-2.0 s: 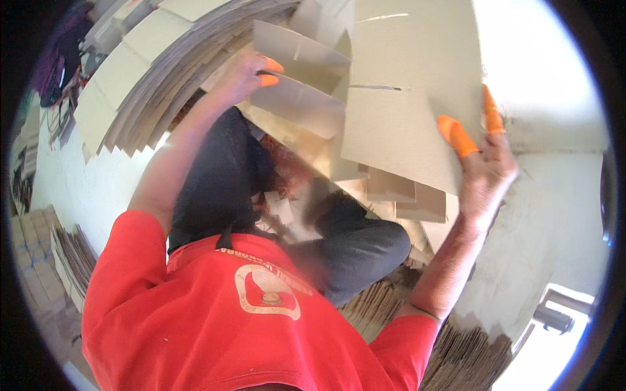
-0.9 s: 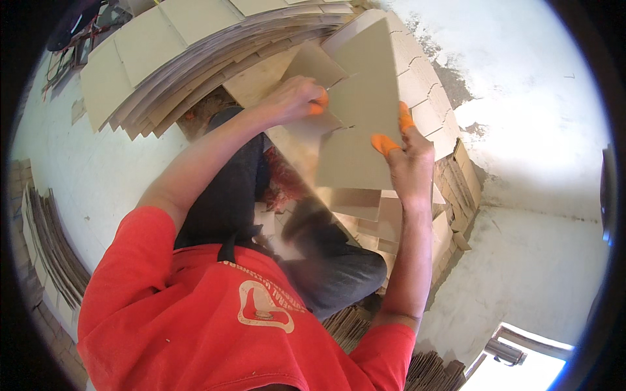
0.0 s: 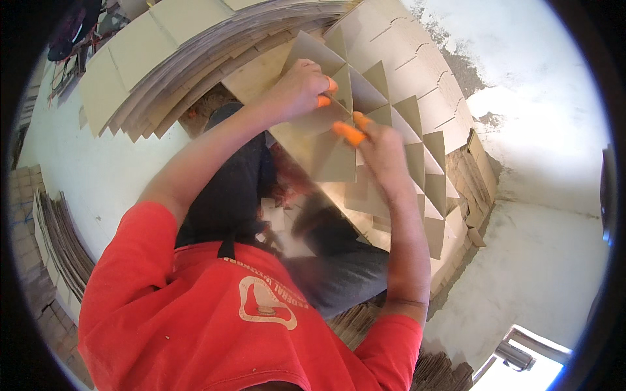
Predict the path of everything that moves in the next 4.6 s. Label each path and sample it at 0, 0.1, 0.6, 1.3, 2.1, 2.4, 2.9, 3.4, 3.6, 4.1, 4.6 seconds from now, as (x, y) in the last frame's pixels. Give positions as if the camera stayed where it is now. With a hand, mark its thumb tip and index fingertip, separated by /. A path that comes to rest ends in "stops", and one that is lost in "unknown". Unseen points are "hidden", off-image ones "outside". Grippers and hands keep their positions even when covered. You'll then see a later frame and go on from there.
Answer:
cardboard divider grid: (377, 142) (379, 142) (386, 134) (187, 17) (228, 9) (228, 9) hidden hidden hidden hidden hidden
short slotted cardboard sheet: hidden hidden (446, 244) (446, 244) (451, 254) (491, 242) (495, 166) (492, 164) (490, 163) (478, 161) (470, 159)
long slotted cardboard strip: hidden hidden hidden (403, 91) (403, 91) (403, 91) (400, 88) (399, 88) (396, 84) (398, 98) (402, 124)
left hand: (325, 106)/(336, 90) (329, 116)/(356, 93) (376, 112)/(388, 109) (160, 31)/(168, 15) (336, 79)/(339, 67) (400, 86)/(412, 73) (425, 101)/(440, 94) (432, 110)/(433, 110) (430, 117)/(431, 115) (427, 136)/(428, 137) (427, 156)/(429, 155)
right hand: (361, 132)/(366, 115) (404, 129)/(415, 119) (407, 177)/(415, 155) (431, 260)/(444, 270) (451, 279)/(450, 279) (480, 272)/(484, 274) (485, 204)/(496, 208) (476, 195)/(492, 196) (475, 195)/(492, 194) (464, 186)/(489, 183) (450, 182)/(471, 172)

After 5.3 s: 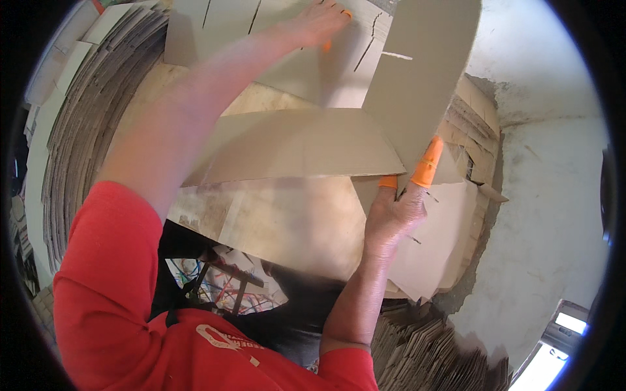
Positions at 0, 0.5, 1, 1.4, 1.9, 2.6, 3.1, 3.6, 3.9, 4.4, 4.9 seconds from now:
short slotted cardboard sheet: (416, 93) (404, 96) (412, 137) (400, 194) (381, 191) (364, 226) (367, 217) (369, 202) (370, 193) (372, 179) (379, 186)
long slotted cardboard strip: (303, 145) (282, 153) (266, 213) (240, 274) (248, 263) (271, 241) (267, 211) (234, 213) (227, 207) (231, 195) (229, 204)
long slotted cardboard strip: (274, 49) (258, 39) (226, 56) (248, 95) (246, 112) (270, 173) (267, 150) (210, 152) (206, 140) (208, 133) (211, 132)
short slotted cardboard sheet: (435, 230) (435, 230) (435, 230) (435, 230) (435, 230) (435, 230) (444, 228) (410, 240) (360, 230) (318, 199) (306, 192)
left hand: (325, 37)/(340, 18) (327, 33)/(330, 29) (315, 50)/(313, 50) (313, 91)/(313, 93) (313, 115)/(314, 116) (201, 218)/(215, 160) (192, 195)/(205, 174) (241, 218)/(249, 201) (252, 215)/(259, 204) (259, 204)/(266, 194) (252, 201)/(258, 189)
right hand: (392, 171)/(434, 143) (393, 170)/(435, 137) (391, 221)/(439, 187) (380, 259)/(437, 233) (378, 256)/(411, 218) (444, 252)/(472, 254) (453, 268)/(460, 269) (468, 315)/(515, 292) (431, 301)/(472, 270) (357, 257)/(383, 217) (339, 254)/(341, 216)

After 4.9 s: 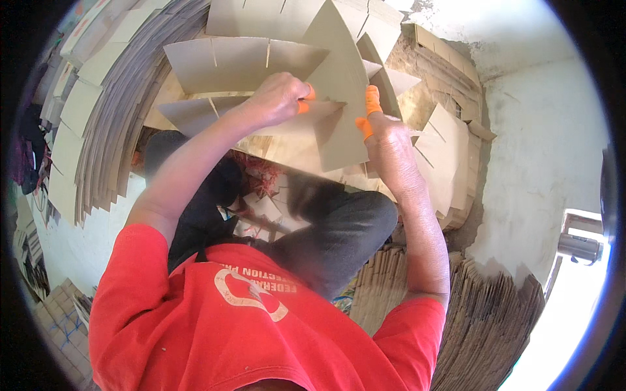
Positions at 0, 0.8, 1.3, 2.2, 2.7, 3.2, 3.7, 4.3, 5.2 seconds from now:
short slotted cardboard sheet: (386, 98) (391, 120) (392, 119) (383, 100) (378, 90) (386, 103) (389, 110) (378, 103) hidden
long slotted cardboard strip: (279, 117) (316, 123) (315, 124) (267, 115) (277, 118) (298, 121) (310, 118) (267, 115) (226, 115)
long slotted cardboard strip: (269, 64) (310, 75) (305, 76) (233, 69) (241, 68) (286, 69) (294, 72) (255, 70) (197, 72)
short slotted cardboard sheet: (340, 93) (337, 113) (341, 111) (327, 97) (318, 88) (341, 102) (334, 104) (338, 105) hidden
short slotted cardboard sheet: (440, 156) (437, 157) (451, 162) (303, 80) (268, 97) (282, 103) (290, 96) (277, 113) hidden
short slotted cardboard sheet: hidden hidden hidden hidden (435, 152) (435, 152) (430, 158) (466, 85) (244, 60)
left hand: (301, 105)/(305, 97) (288, 108)/(299, 85) (277, 111)/(282, 83) (251, 106)/(252, 97) (260, 105)/(261, 99) (249, 106)/(253, 85) (244, 104)/(248, 82) (209, 110)/(205, 85) (207, 104)/(207, 98)
right hand: (370, 127)/(367, 95) (432, 187)/(450, 191) (457, 184)/(472, 187) (361, 96)/(374, 43) (302, 116)/(303, 89) (452, 142)/(468, 138) (432, 190)/(450, 193) (497, 131)/(522, 118) (281, 56)/(287, 10)

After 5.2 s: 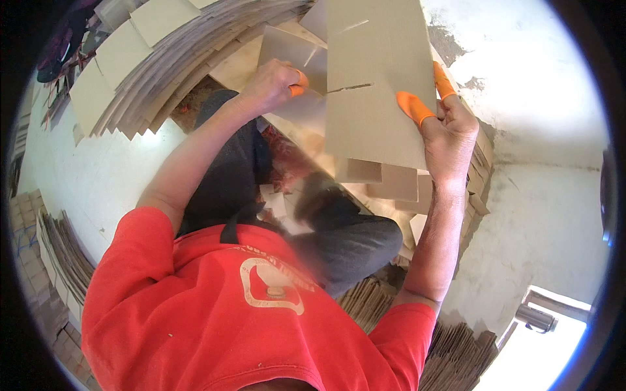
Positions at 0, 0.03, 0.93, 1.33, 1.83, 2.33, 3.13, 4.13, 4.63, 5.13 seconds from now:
long slotted cardboard strip: (308, 108) (308, 107) (353, 128) (356, 122) hidden hidden hidden hidden hidden hidden
long slotted cardboard strip: (301, 57) (301, 56) (345, 75) (354, 73) hidden hidden hidden hidden hidden hidden
short slotted cardboard sheet: hidden hidden (399, 136) (399, 121) hidden hidden hidden hidden hidden hidden
short slotted cardboard sheet: (379, 83) (379, 83) (319, 96) (322, 106) hidden hidden hidden hidden hidden hidden
cardboard divider grid: hidden hidden hidden hidden (362, 97) (157, 23) (230, 3) outside hidden hidden
short slotted cardboard sheet: hidden hidden hidden hidden hidden hidden (439, 217) (465, 200) (492, 143) (481, 121)
long slotted cardboard strip: hidden hidden hidden hidden hidden hidden (399, 70) (399, 70) (388, 62) (386, 56)
left hand: (298, 90)/(301, 84) (299, 90)/(301, 84) (307, 90)/(311, 84) (316, 93)/(343, 65) (339, 70)/(358, 66) (191, 23)/(197, 7) (240, 41)/(236, 36) (401, 70)/(413, 60) (405, 61)/(419, 60) (409, 59)/(413, 58)
right hand: (414, 101)/(430, 72) (413, 101)/(430, 72) (329, 111)/(332, 94) (415, 95)/(427, 89) (388, 127)/(388, 114) (447, 200)/(458, 188) (421, 240)/(432, 250) (466, 234)/(472, 235) (489, 181)/(499, 188) (465, 155)/(485, 154)

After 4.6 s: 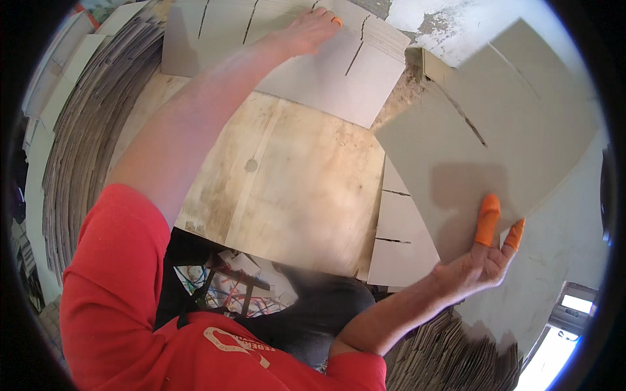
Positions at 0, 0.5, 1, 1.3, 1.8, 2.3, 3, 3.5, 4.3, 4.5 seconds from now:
short slotted cardboard sheet: (489, 142) (454, 108) (405, 101) (380, 105) (380, 116) (409, 106) (400, 109) (389, 127) (350, 216) (350, 216)
long slotted cardboard strip: (279, 59) (260, 56) (243, 71) (238, 103) (250, 147) (297, 159) (281, 177) (247, 237) (256, 248) (256, 248)
long slotted cardboard strip: hidden hidden (246, 46) (246, 46) (246, 46) (274, 57) (253, 51) (228, 72) (247, 203) (247, 203)
short slotted cardboard sheet: (399, 235) (399, 235) (399, 235) (399, 235) (399, 235) (399, 235) (399, 235) (399, 235) (399, 235) (414, 259)
left hand: (312, 39)/(331, 27) (309, 36)/(314, 32) (303, 80)/(306, 81) (311, 117)/(318, 117) (315, 160)/(325, 149) (318, 48)/(329, 29) (309, 44)/(314, 45) (287, 58)/(293, 57) (209, 216)/(232, 159) (196, 223)/(206, 168)
right hand: (491, 215)/(512, 213) (438, 179)/(479, 165) (410, 169)/(438, 144) (378, 176)/(408, 139) (370, 171)/(410, 140) (383, 178)/(425, 156) (379, 179)/(420, 155) (380, 206)/(419, 171) (422, 244)/(456, 243) (406, 251)/(441, 245)

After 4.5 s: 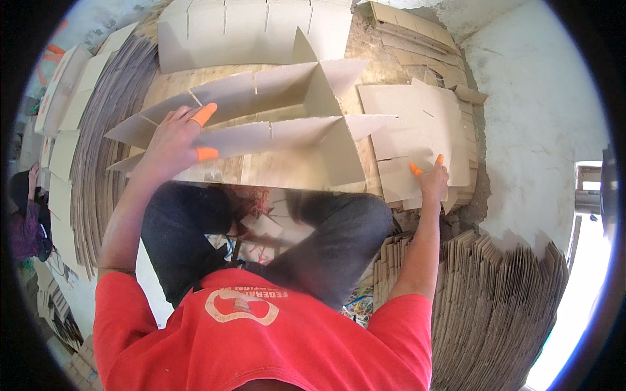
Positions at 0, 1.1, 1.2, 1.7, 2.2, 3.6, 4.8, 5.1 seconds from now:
short slotted cardboard sheet: (328, 109) (335, 111) (329, 109) hidden hidden (338, 94) (343, 110) (341, 110)
long slotted cardboard strip: (254, 139) (251, 137) (250, 140) (226, 150) (220, 150) (233, 147) (261, 145) (248, 150)
long slotted cardboard strip: (240, 96) (230, 101) (225, 103) (190, 114) (186, 113) (208, 114) (231, 105) (215, 109)
short slotted cardboard sheet: (401, 139) (421, 149) (438, 129) (304, 88) (277, 93) (271, 120) (281, 118) (291, 118)
short slotted cardboard sheet: hidden hidden hidden hidden hidden (411, 154) (429, 140) (453, 133)
left hand: (211, 152)/(213, 104) (215, 133)/(220, 118) (223, 133)/(226, 117) (241, 134)/(242, 124) (240, 130)/(242, 122) (225, 83)/(238, 73) (188, 118)/(190, 103) (176, 125)/(176, 109)
right hand: (410, 167)/(441, 157) (443, 179)/(464, 169) (463, 165)/(478, 159) (397, 114)/(415, 58) (367, 109)/(371, 53) (318, 152)/(310, 111) (456, 168)/(457, 178) (479, 162)/(476, 168)

